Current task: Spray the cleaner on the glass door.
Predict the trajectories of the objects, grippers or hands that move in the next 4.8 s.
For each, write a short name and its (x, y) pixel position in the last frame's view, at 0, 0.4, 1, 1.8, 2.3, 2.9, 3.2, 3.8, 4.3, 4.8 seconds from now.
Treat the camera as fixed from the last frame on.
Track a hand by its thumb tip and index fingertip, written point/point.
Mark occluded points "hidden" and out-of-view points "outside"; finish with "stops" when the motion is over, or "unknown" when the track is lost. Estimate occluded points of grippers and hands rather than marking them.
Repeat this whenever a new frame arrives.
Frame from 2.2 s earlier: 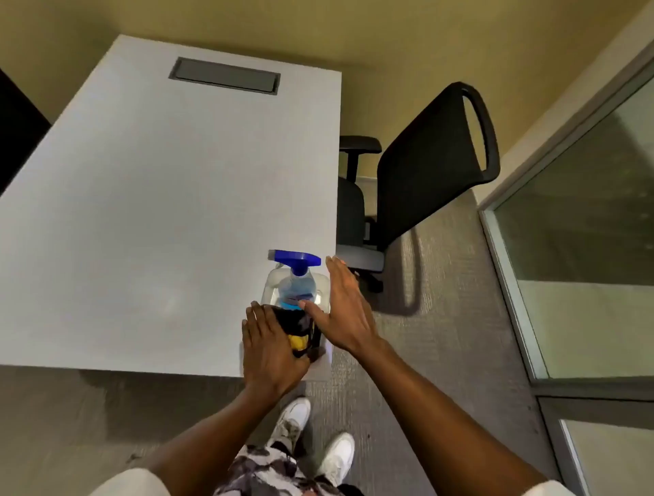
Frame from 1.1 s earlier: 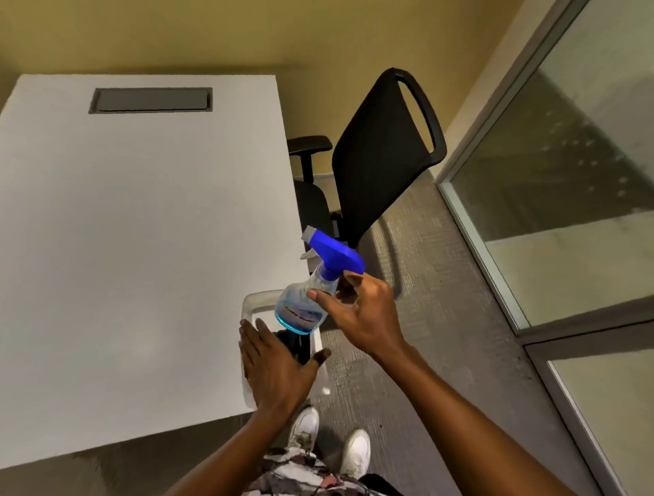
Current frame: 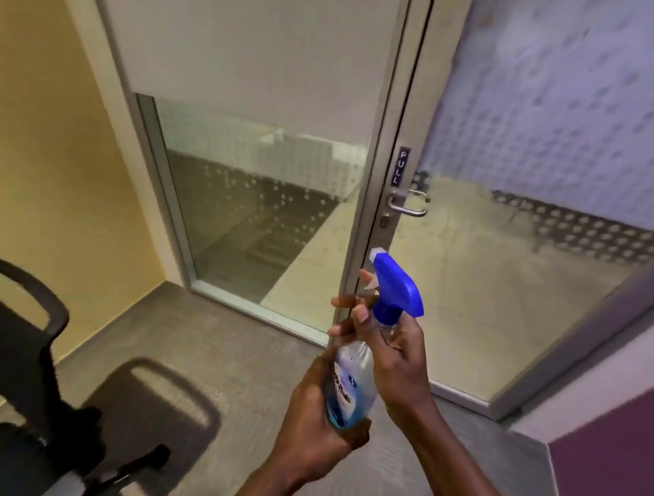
spray bottle with blue nozzle: (354, 369) (438, 307) (475, 170) (515, 114) (509, 104) (562, 110) (586, 115) (590, 134) (462, 184) (415, 212)

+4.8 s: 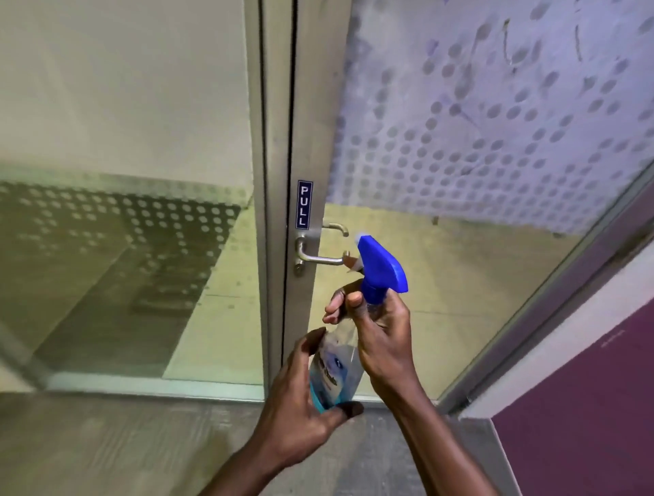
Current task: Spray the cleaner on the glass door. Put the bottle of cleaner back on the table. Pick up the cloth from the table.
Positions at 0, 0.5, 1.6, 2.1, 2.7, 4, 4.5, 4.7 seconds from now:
spray bottle with blue nozzle: (350, 335) (252, 439) hidden hidden hidden hidden hidden hidden
left hand: (363, 414)/(327, 330) outside/(206, 470) unknown
right hand: (352, 282)/(344, 280) (210, 490)/(212, 426) unknown

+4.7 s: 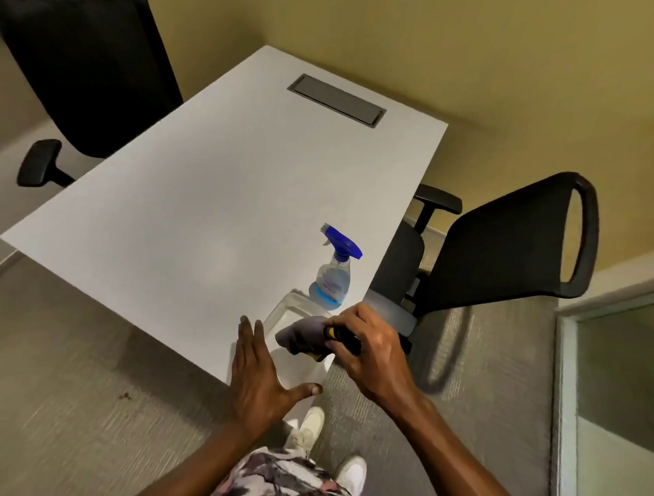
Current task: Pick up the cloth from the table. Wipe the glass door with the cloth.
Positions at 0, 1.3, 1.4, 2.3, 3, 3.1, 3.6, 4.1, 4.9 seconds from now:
gray and yellow folded cloth: (312, 337) outside outside hidden hidden hidden hidden hidden hidden
left hand: (324, 377)/(253, 315) outside outside outside unknown
right hand: (330, 339)/(333, 322) outside outside unknown

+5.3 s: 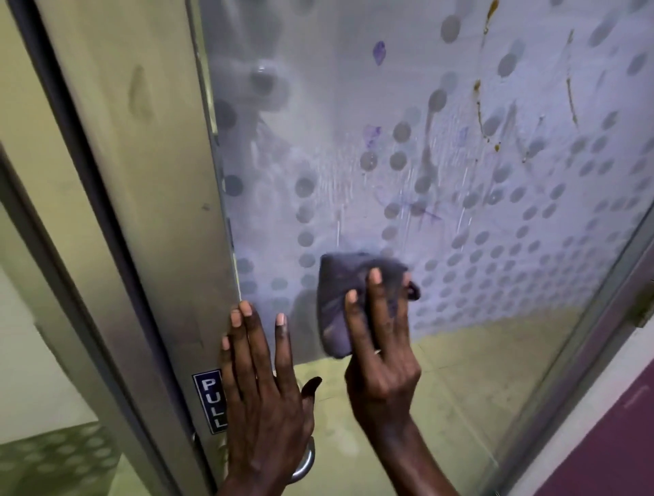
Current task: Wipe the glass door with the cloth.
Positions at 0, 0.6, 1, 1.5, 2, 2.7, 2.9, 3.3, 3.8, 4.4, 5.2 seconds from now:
gray and yellow folded cloth: (360, 299) (426, 287) (401, 260) (542, 226) (606, 221) (601, 216) (541, 247) (604, 207) (647, 171) (455, 231) (476, 214)
left hand: (316, 375)/(272, 315) (324, 375)/(273, 316) (364, 370)/(332, 305) (393, 337)/(355, 287) (416, 335)/(386, 282) (461, 337)/(432, 283) (461, 332)/(434, 281) (460, 333)/(436, 280) (438, 337)/(396, 287) (401, 343)/(367, 294) (389, 358)/(367, 295)
right hand: (389, 334)/(355, 286) (439, 342)/(427, 275) (375, 295)/(398, 251) (510, 271)/(540, 218) (579, 277)/(609, 216) (580, 273)/(611, 212) (560, 298)/(551, 239) (581, 265)/(605, 203) (600, 230)/(641, 170) (418, 277)/(444, 227) (436, 244)/(459, 196)

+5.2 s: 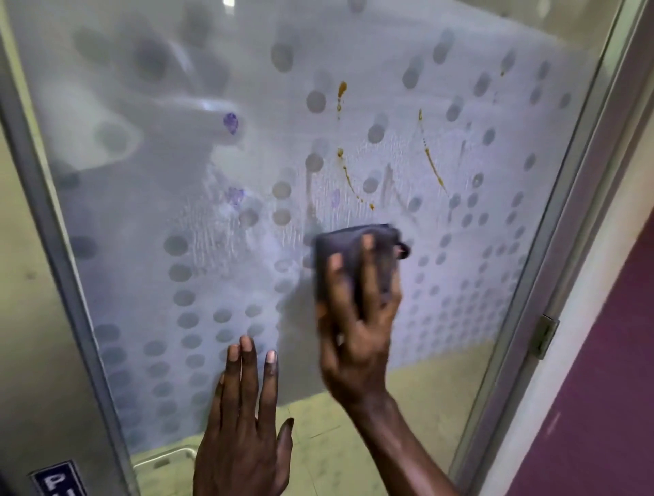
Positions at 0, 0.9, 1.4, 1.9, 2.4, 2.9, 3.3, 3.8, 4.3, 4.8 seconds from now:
gray and yellow folded cloth: (358, 268) (428, 221) (245, 280) (213, 299) (307, 200) (271, 42) (207, 251) (247, 268) (276, 152) (328, 42)
left hand: (288, 421)/(261, 352) (286, 412)/(237, 358) (244, 403)/(166, 356) (240, 404)/(166, 359) (245, 408)/(169, 350) (239, 407)/(165, 351) (226, 412)/(165, 360) (257, 376)/(180, 326) (280, 364)/(216, 310) (311, 364)/(261, 303)
right hand: (327, 297)/(337, 252) (402, 243)/(427, 198) (251, 320)/(210, 286) (214, 343)/(178, 304) (278, 244)/(280, 177) (256, 118)/(249, 15) (233, 290)/(167, 254) (242, 302)/(209, 257) (271, 201)/(248, 137) (319, 103)/(309, 13)

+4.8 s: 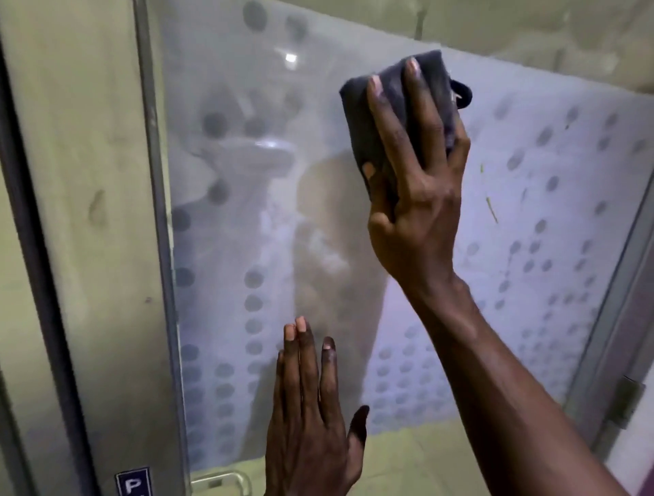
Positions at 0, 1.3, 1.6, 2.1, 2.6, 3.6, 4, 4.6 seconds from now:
gray and yellow folded cloth: (401, 115) (334, 129) (358, 307) (423, 214) (500, 121) (484, 314) (607, 275) (643, 245)
left hand: (363, 403)/(321, 337) (337, 422)/(287, 346) (349, 396)/(293, 344) (369, 398)/(322, 331) (398, 379)/(363, 312) (432, 364)/(396, 298) (450, 364)/(420, 298) (469, 369)/(442, 310)
right hand: (388, 162)/(387, 94) (334, 177)/(317, 120) (366, 338)/(336, 302) (422, 258)/(413, 207) (482, 173)/(497, 100) (476, 342)/(476, 298) (581, 282)/(643, 256) (606, 269)/outside

